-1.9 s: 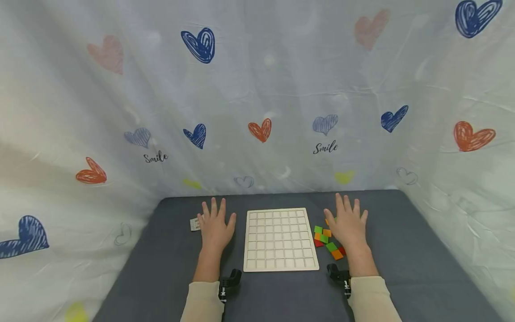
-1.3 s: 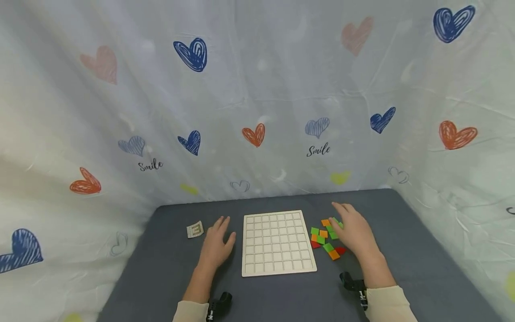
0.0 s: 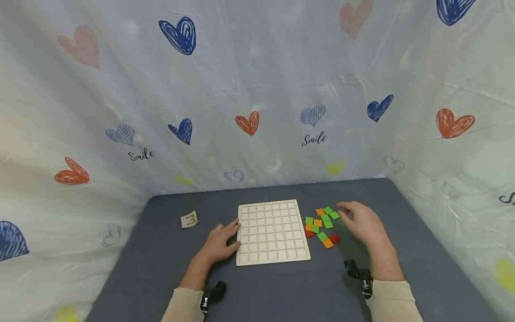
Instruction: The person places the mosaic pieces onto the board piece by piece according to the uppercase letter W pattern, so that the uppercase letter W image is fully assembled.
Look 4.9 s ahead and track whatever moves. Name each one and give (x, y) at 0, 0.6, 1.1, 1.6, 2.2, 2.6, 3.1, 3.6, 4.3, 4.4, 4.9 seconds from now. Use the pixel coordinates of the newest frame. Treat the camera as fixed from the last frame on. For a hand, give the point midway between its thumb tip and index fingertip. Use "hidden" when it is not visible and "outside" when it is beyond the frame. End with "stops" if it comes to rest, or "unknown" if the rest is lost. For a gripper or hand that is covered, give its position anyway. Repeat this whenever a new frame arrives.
green square tile: (334, 215) (334, 215) (334, 218) (335, 220) (330, 211) (321, 206) (302, 205) (288, 214) (284, 221) stops
right hand: (336, 211) (337, 215) (335, 219) (337, 221) (333, 214) (324, 208) (304, 207) (290, 216) (285, 221) stops

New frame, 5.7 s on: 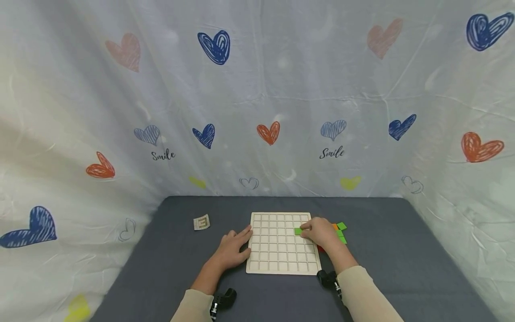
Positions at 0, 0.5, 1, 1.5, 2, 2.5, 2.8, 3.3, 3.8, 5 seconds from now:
orange square tile: (335, 227) (335, 227) (335, 227) (335, 227) (335, 227) (335, 227) (333, 227) (332, 226) (333, 225) (323, 221)
right hand: (299, 231) (299, 232) (301, 231) (311, 226) (321, 225) (329, 226) (333, 227) (335, 227) (336, 227) (325, 224)

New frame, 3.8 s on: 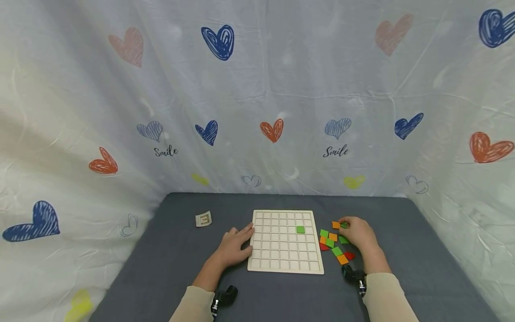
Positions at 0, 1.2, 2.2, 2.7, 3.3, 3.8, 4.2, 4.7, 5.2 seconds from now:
orange square tile: (336, 224) (325, 220) (305, 234) (301, 239) stops
right hand: (339, 227) (327, 223) (306, 234) (303, 240) (303, 238) (302, 238) (303, 235) (319, 224) (339, 221)

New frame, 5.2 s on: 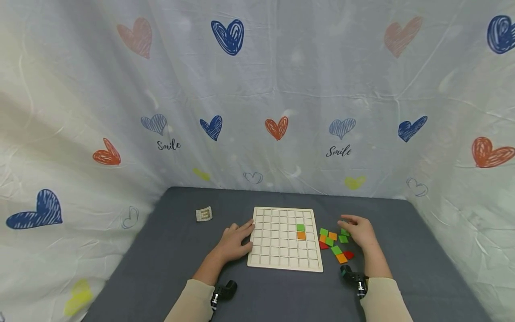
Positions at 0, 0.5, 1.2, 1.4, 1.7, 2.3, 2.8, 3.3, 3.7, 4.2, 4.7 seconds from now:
green square tile: (344, 224) (344, 224) (344, 223) (345, 223) (345, 223) (346, 222) (344, 222) (340, 218) (332, 217) (321, 221) (308, 229)
right hand: (339, 220) (346, 224) (347, 225) (347, 226) (348, 225) (350, 226) (348, 226) (343, 221) (335, 220) (322, 223) (309, 230)

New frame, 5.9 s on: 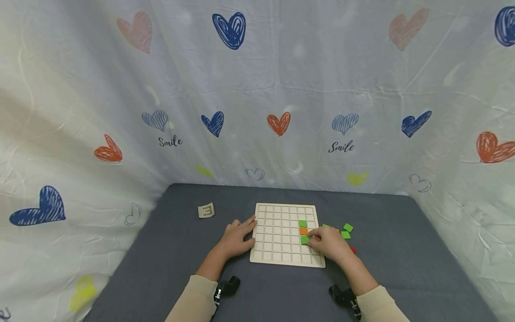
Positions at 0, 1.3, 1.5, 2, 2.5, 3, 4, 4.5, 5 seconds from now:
right hand: (305, 240) (301, 241) (303, 241) (303, 242) (313, 233) (324, 237) (327, 247) stops

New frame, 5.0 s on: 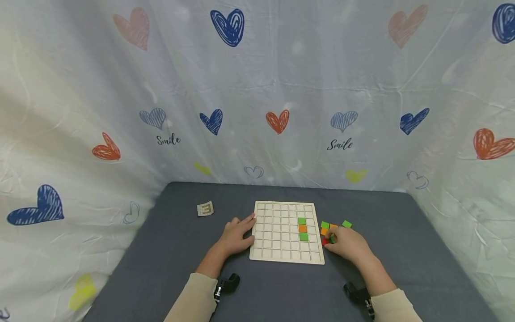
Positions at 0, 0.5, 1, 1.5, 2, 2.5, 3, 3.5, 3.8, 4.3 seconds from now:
red square tile: (325, 241) (326, 242) (328, 240) (323, 233) (311, 237) (305, 244) stops
right hand: (325, 246) (324, 244) (325, 243) (321, 236) (308, 240) (302, 250) (302, 248) (302, 248) (303, 248) (306, 243)

